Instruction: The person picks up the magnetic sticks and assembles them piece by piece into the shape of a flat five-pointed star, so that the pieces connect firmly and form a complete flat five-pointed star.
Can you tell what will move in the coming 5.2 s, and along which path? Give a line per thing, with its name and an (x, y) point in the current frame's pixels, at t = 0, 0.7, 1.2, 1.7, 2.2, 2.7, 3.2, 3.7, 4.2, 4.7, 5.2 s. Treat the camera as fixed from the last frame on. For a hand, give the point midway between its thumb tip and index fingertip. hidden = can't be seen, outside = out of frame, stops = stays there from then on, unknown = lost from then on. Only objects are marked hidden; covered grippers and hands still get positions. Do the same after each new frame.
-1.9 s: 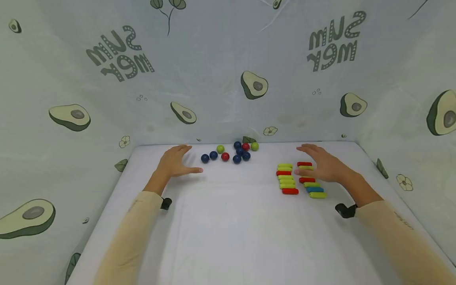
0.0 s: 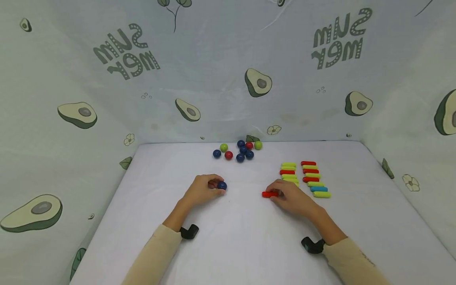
dark blue magnetic ball: (222, 186) (231, 193) (231, 194) (226, 195) (223, 197) (223, 199) (222, 199) (223, 199) (222, 208) (220, 209) (219, 211)
dark blue magnetic ball: (240, 158) (240, 158) (240, 158) (240, 158) (240, 158) (240, 158) (246, 175) (245, 190) (241, 191) stops
red magnetic stick: (270, 194) (247, 192) (243, 193) (238, 192) (234, 193) (233, 195) (234, 195) (233, 195) (233, 196) (231, 199) (229, 203)
left hand: (232, 188) (242, 195) (242, 198) (244, 196) (242, 197) (242, 198) (243, 197) (243, 198) (246, 193) stops
right hand: (277, 198) (253, 195) (251, 195) (247, 193) (251, 171) (247, 161) (253, 176) (252, 191) (249, 192) (263, 191) (297, 189)

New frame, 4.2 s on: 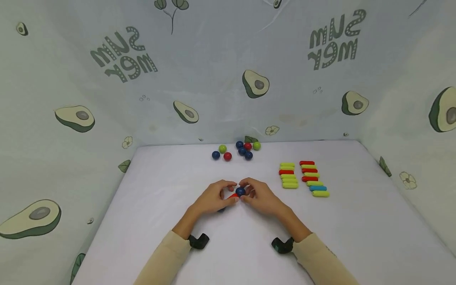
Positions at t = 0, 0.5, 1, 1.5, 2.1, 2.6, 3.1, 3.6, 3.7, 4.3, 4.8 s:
dark blue magnetic ball: (222, 209) (219, 210) (219, 212) (221, 216) (221, 216) (221, 216) (222, 218) (225, 227) stops
dark blue magnetic ball: (240, 192) (239, 192) (238, 194) (234, 193) (235, 193) (235, 193) (232, 193) (227, 197) stops
dark blue magnetic ball: (248, 155) (248, 155) (248, 155) (248, 155) (248, 155) (248, 155) (248, 155) (248, 155) (248, 155) (248, 157) (251, 179)
red magnetic stick: (232, 197) (230, 200) (228, 204) (226, 207) (227, 207) (227, 207) (227, 207) (225, 214) stops
yellow magnetic stick: (290, 186) (290, 186) (290, 186) (290, 189) (264, 191) (248, 193) (245, 192) (237, 194) stops
right hand: (248, 193) (263, 192) (296, 189) (297, 191) (271, 194) (254, 195) (253, 194) (256, 172) (257, 164) (255, 157) (259, 180)

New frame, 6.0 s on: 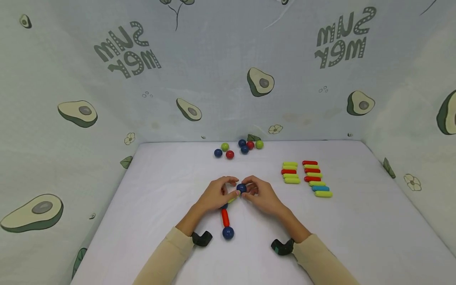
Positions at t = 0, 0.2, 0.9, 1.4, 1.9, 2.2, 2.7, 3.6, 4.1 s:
dark blue magnetic ball: (228, 233) (228, 234) (229, 237) (229, 237) (228, 238) (228, 238) (228, 238) (253, 240) (252, 236)
dark blue magnetic ball: (224, 207) (222, 208) (219, 209) (218, 210) (218, 210) (218, 210) (218, 209) (226, 194) (223, 193)
dark blue magnetic ball: (242, 188) (238, 188) (234, 189) (234, 190) (234, 191) (234, 190) (234, 190) (226, 194) (223, 193)
red magnetic stick: (225, 218) (225, 220) (224, 222) (224, 223) (223, 224) (223, 223) (223, 223) (239, 231) (238, 229)
yellow magnetic stick: (232, 199) (231, 200) (227, 202) (226, 203) (226, 203) (226, 204) (226, 204) (227, 211) (224, 210)
yellow magnetic stick: (292, 180) (292, 180) (292, 180) (292, 182) (281, 188) (268, 190) (249, 194) (237, 190) (233, 189)
right hand: (251, 190) (249, 190) (297, 183) (302, 186) (289, 190) (275, 192) (255, 196) (248, 192) (252, 162)

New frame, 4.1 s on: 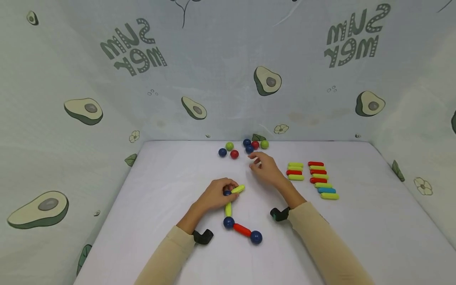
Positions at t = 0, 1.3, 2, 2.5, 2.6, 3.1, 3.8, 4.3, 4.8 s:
dark blue magnetic ball: (256, 237) (256, 238) (258, 241) (260, 242) (260, 242) (266, 239) stops
dark blue magnetic ball: (227, 193) (228, 194) (227, 196) (226, 205) (226, 206) (222, 210) stops
dark blue magnetic ball: (227, 193) (228, 194) (227, 196) (226, 205) (226, 206) (222, 210) stops
dark blue magnetic ball: (249, 149) (260, 181) (249, 188) (246, 189) (247, 190) (236, 190) stops
red magnetic stick: (242, 230) (242, 231) (245, 234) (246, 236) (246, 236) (251, 239) stops
yellow magnetic stick: (228, 210) (229, 210) (229, 213) (228, 215) (228, 216) (229, 224) stops
yellow magnetic stick: (238, 189) (240, 190) (240, 192) (235, 196) (234, 197) (229, 202) (230, 202) (230, 202) (228, 206)
yellow magnetic stick: (296, 177) (296, 177) (296, 177) (296, 177) (296, 178) (297, 181) (265, 188) (251, 193) (247, 191)
left hand: (247, 193) (249, 194) (250, 192) (256, 189) (257, 190) (246, 191) (247, 190) (247, 190) (252, 192)
right hand: (258, 162) (267, 183) (258, 190) (282, 183) (292, 180) (308, 183) (273, 190) (258, 195) (256, 189)

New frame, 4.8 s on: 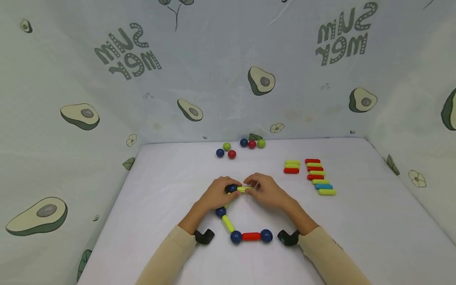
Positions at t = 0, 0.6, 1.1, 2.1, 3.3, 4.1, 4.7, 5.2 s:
dark blue magnetic ball: (266, 236) (266, 236) (265, 235) (265, 234) (265, 227) stops
dark blue magnetic ball: (221, 211) (218, 215) (218, 216) (218, 215) (216, 220) stops
dark blue magnetic ball: (221, 211) (218, 215) (218, 216) (218, 215) (216, 220) stops
dark blue magnetic ball: (232, 188) (228, 191) (227, 191) (227, 191) (221, 192) (222, 192) hidden hidden
red magnetic ball: (232, 154) (232, 154) (231, 154) (257, 188) (241, 185) stops
yellow magnetic stick: (226, 206) (223, 208) (222, 208) (222, 208) (218, 209) (218, 212) stops
yellow magnetic stick: (244, 189) (240, 191) (240, 191) (241, 191) (230, 189) (230, 190) (230, 191) (234, 191)
red magnetic stick: (291, 171) (291, 171) (291, 171) (291, 171) (291, 173) (267, 190) (251, 192) (252, 194)
right hand: (254, 187) (246, 158) (239, 155) (265, 189) (303, 177) (275, 193) (259, 195) (273, 216)

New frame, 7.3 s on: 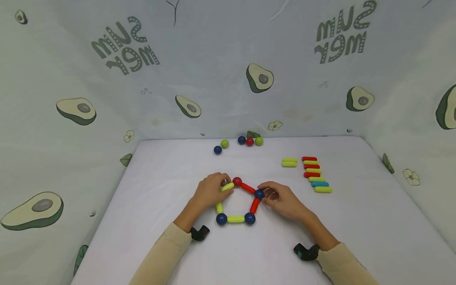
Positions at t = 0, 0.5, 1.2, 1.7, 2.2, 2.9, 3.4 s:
dark blue magnetic ball: (259, 194) (258, 192) (252, 183) (253, 183) (245, 176) (246, 177) (247, 180)
dark blue magnetic ball: hidden (217, 189) (214, 188) (212, 192) stops
red magnetic ball: (237, 181) (237, 180) (229, 176) (229, 176) (222, 176) stops
red magnetic stick: (254, 206) (254, 204) (251, 195) (251, 195) (247, 188) stops
yellow magnetic stick: (236, 219) (235, 217) (238, 211) (238, 210) (240, 206) stops
yellow magnetic stick: (227, 187) (227, 186) (221, 183) (221, 184) (216, 185) stops
red magnetic stick: (248, 188) (248, 187) (240, 180) (241, 180) (234, 177) stops
yellow magnetic stick: (323, 189) (323, 189) (324, 190) (309, 193) (279, 194) (263, 199) (261, 204)
left hand: (240, 189) (233, 190) (230, 187) (253, 212) (253, 209) (258, 204) (260, 208)
right hand: (270, 195) (301, 187) (333, 194) (317, 197) (286, 196) (267, 203) (284, 177)

